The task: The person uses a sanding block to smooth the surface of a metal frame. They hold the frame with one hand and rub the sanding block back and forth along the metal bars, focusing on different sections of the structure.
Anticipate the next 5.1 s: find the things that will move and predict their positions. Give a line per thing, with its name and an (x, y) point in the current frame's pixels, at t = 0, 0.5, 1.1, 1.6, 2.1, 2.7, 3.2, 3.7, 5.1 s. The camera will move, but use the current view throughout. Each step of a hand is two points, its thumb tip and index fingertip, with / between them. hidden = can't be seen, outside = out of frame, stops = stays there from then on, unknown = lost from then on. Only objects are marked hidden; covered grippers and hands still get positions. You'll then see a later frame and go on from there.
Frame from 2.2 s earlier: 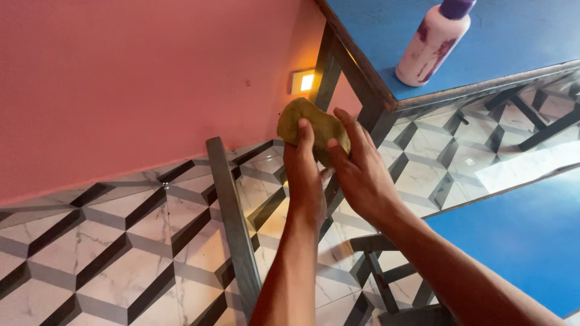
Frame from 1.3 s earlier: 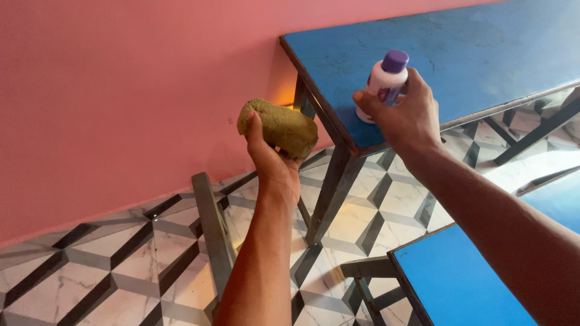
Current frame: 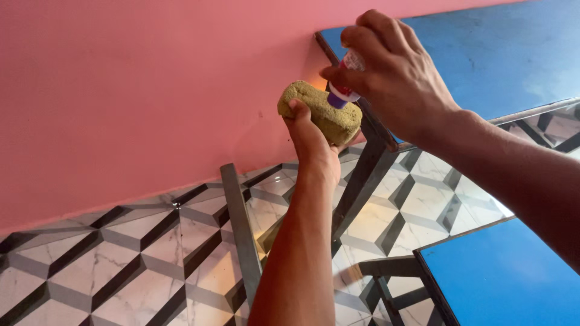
olive-yellow sanding sponge: (320, 112) (326, 109) (317, 146) (298, 188) (275, 231) (250, 195) (242, 178) (246, 203) (244, 199)
white bottle with purple cap: (348, 76) (373, 68) (425, 77) (444, 78) hidden hidden hidden hidden hidden
left hand: (294, 101)/(301, 96) (302, 92)/(308, 92) (290, 136)/(292, 136) (277, 179)/(279, 174) (262, 238)/(264, 226) (267, 239)/(249, 218) (263, 236)/(247, 217) (264, 241)/(249, 218) (263, 236)/(247, 215)
right hand: (349, 92)/(331, 77) (371, 74)/(348, 64) (401, 86)/(433, 62) (381, 176)/(387, 152) (276, 255)/(271, 220) (253, 213)/(242, 192) (248, 192)/(234, 172) (251, 219)/(241, 198) (250, 215)/(239, 196)

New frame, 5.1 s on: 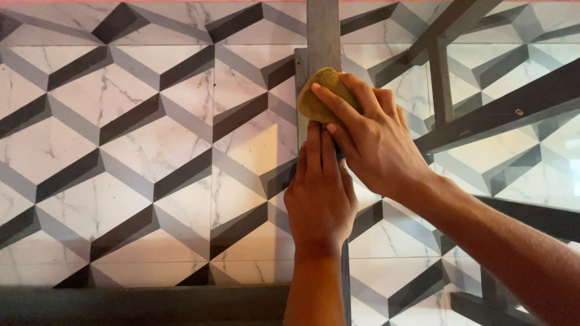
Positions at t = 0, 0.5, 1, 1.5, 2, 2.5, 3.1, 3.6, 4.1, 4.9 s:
olive-yellow sanding sponge: (326, 96) (316, 45) (318, 67) (320, 89) (318, 50) (319, 68) (320, 92) (313, 53) (317, 69) (324, 95)
right hand: (331, 126)/(319, 88) (324, 69)/(307, 32) unknown

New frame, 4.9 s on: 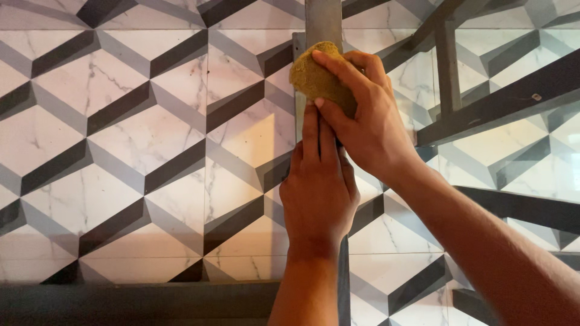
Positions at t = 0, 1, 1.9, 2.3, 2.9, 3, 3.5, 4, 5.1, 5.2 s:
olive-yellow sanding sponge: (323, 77) hidden (315, 45) (318, 49) (322, 54) (322, 64) (321, 44) (325, 34) outside outside

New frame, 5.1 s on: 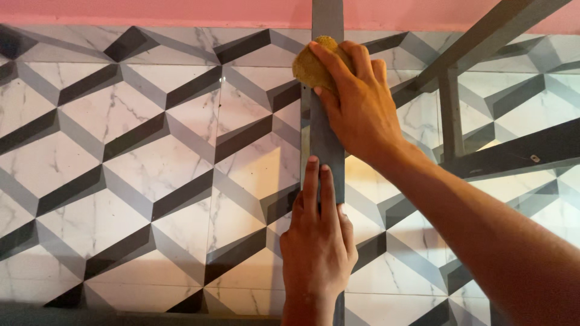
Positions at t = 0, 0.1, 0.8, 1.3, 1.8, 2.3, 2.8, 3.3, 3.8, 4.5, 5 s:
olive-yellow sanding sponge: (322, 65) (320, 67) (321, 97) (324, 51) (328, 73) (320, 86) (321, 28) (325, 26) (316, 79) (315, 15) (317, 15)
left hand: (339, 209)/(321, 169) (338, 208)/(320, 167) (340, 196)/(321, 156) (344, 200)/(328, 163) (345, 187)/(325, 153) (348, 163)/(326, 126) (347, 173)/(325, 139) (341, 174)/(325, 142) (331, 179)/(321, 141) stops
right hand: (320, 93)/(313, 46) (320, 98)/(314, 52) (324, 126)/(315, 84) (334, 67)/(315, 35) (336, 97)/(317, 63) (328, 113)/(308, 74) (326, 56)/(312, 12) (326, 57)/(315, 10) (318, 113)/(304, 68) (317, 38)/outside (318, 40)/outside

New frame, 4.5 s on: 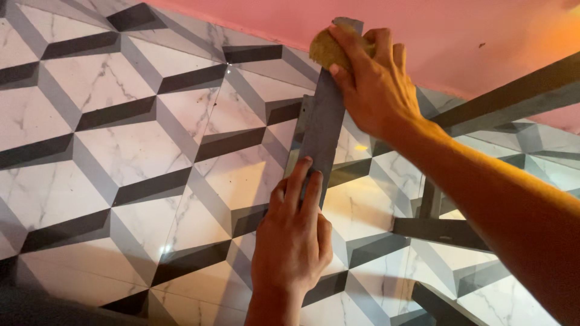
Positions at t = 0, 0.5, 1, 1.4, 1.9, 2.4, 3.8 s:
olive-yellow sanding sponge: (337, 49) (340, 49) (327, 121) (328, 96) (324, 55) hidden (332, 51)
right hand: (334, 71)/(334, 29) (335, 73)/(334, 30) (324, 147)/(318, 109) (326, 121)/(320, 80) (329, 72)/(325, 41) unknown

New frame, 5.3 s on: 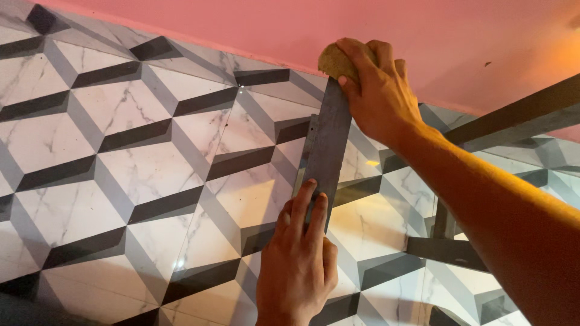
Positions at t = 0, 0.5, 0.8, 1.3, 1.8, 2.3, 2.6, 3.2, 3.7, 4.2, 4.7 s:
olive-yellow sanding sponge: (344, 62) (340, 114) (334, 141) (347, 77) (345, 107) (338, 178) (357, 222) outside outside outside outside
left hand: (323, 241)/(319, 200) (322, 241)/(318, 197) (322, 243)/(318, 197) (324, 238)/(319, 196) (324, 237)/(320, 194) (327, 233)/(325, 197) (322, 262)/(330, 225) outside/(302, 322) outside outside outside
right hand: (342, 84)/(339, 44) (335, 142)/(335, 101) (330, 168)/(327, 126) (344, 100)/(344, 58) (340, 134)/(341, 93) (337, 198)/(347, 157) (350, 228)/(368, 182) outside outside outside outside

